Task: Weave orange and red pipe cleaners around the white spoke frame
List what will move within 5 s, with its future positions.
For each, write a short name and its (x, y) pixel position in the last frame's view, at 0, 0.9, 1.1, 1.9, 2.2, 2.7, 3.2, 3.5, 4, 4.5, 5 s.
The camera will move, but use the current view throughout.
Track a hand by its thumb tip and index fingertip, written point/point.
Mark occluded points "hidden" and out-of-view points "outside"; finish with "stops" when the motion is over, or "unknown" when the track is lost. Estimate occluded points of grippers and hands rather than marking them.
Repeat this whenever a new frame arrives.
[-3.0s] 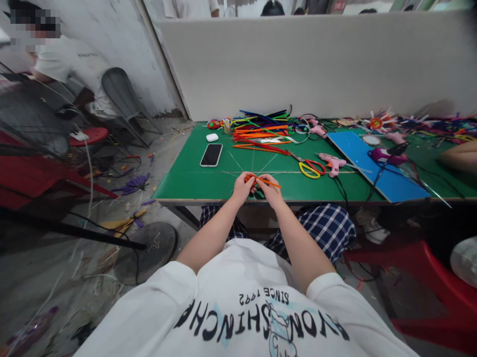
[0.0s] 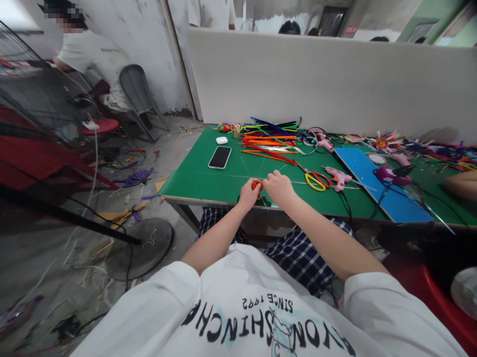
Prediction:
white spoke frame with orange pipe cleaner weaving: (256, 185) (260, 187) (259, 187) (262, 192) (261, 188) (262, 182) (258, 167) (259, 159) (261, 160) (264, 161) (265, 161)
left hand: (261, 184)/(261, 182) (266, 185)/(264, 184) (265, 186)/(263, 187) (267, 189)/(265, 189) (265, 184)/(265, 186) (267, 178)/(265, 179) (263, 163)/(261, 165) (265, 154)/(262, 157) (266, 156)/(265, 159) stops
right hand: (267, 185)/(267, 186) (274, 177)/(274, 179) (278, 176)/(279, 177) (275, 182)/(273, 182) (267, 185)/(264, 181) (268, 178)/(266, 179) (264, 165)/(263, 167) (264, 155)/(264, 158) (266, 160)/(266, 161) (269, 162)/(269, 163) (269, 162)/(271, 165)

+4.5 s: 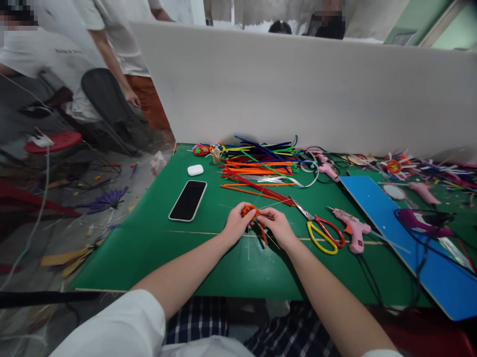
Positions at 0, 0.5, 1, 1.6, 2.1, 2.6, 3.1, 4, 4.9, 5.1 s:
white spoke frame with orange pipe cleaner weaving: (251, 213) (252, 213) (260, 211) (253, 218) (254, 217) (253, 217) (249, 214) (252, 218) (256, 222) (257, 223)
left hand: (257, 209)/(254, 210) (258, 210)/(256, 210) (261, 225)/(263, 204) (262, 219)/(258, 216) (262, 217)/(258, 214) (261, 216)/(259, 215) (257, 212)/(255, 211) (258, 216)/(259, 214) (263, 223)/(264, 224) (263, 223)/(264, 224)
right hand: (258, 217)/(258, 214) (258, 216)/(261, 218) (267, 212)/(268, 213) (261, 220)/(262, 220) (262, 220)/(263, 221) (262, 220)/(260, 222) (269, 221)/(261, 218) (269, 221)/(266, 222) (267, 220)/(269, 225) (268, 220)/(270, 223)

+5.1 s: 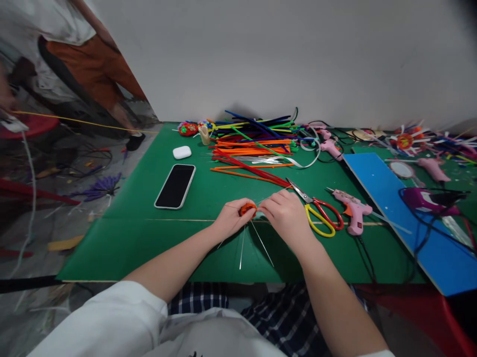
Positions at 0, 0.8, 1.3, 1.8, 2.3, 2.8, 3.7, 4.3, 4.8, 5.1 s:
white spoke frame with orange pipe cleaner weaving: (248, 209) (250, 216) (254, 222) (250, 215) (247, 211) (245, 209) (241, 205) (244, 205) (246, 213) (244, 214)
left hand: (255, 209)/(256, 210) (258, 218)/(259, 219) (261, 224)/(262, 224) (260, 214)/(259, 215) (258, 211)/(254, 208) (257, 210)/(254, 206) (250, 202)/(248, 200) (253, 207)/(252, 193) (244, 217)/(257, 204) (254, 211)/(252, 207)
right hand: (260, 207)/(263, 209) (274, 212)/(270, 215) (265, 209)/(265, 212) (260, 213)/(257, 210) (258, 209)/(259, 212) (254, 208)/(257, 210) (249, 211)/(250, 210) (257, 203)/(252, 200) (257, 208)/(256, 207) (257, 210)/(253, 207)

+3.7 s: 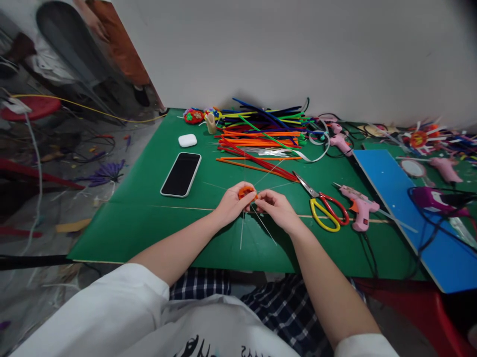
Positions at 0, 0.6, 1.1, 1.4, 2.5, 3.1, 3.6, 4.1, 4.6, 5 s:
white spoke frame with orange pipe cleaner weaving: (247, 195) (250, 196) (253, 204) stops
left hand: (257, 193)/(254, 192) (260, 199)/(259, 185) (251, 208)/(264, 195) (261, 202)/(258, 199) (262, 200)/(255, 196) (262, 201)/(257, 196) (262, 203)/(257, 200) stops
right hand: (256, 202)/(256, 201) (264, 195)/(259, 191) (264, 199)/(262, 198) (263, 201)/(260, 199) (265, 198)/(260, 198) (264, 199)/(260, 199) (263, 206)/(258, 207) (274, 200)/(275, 210) (270, 205)/(270, 203) (266, 204)/(264, 202)

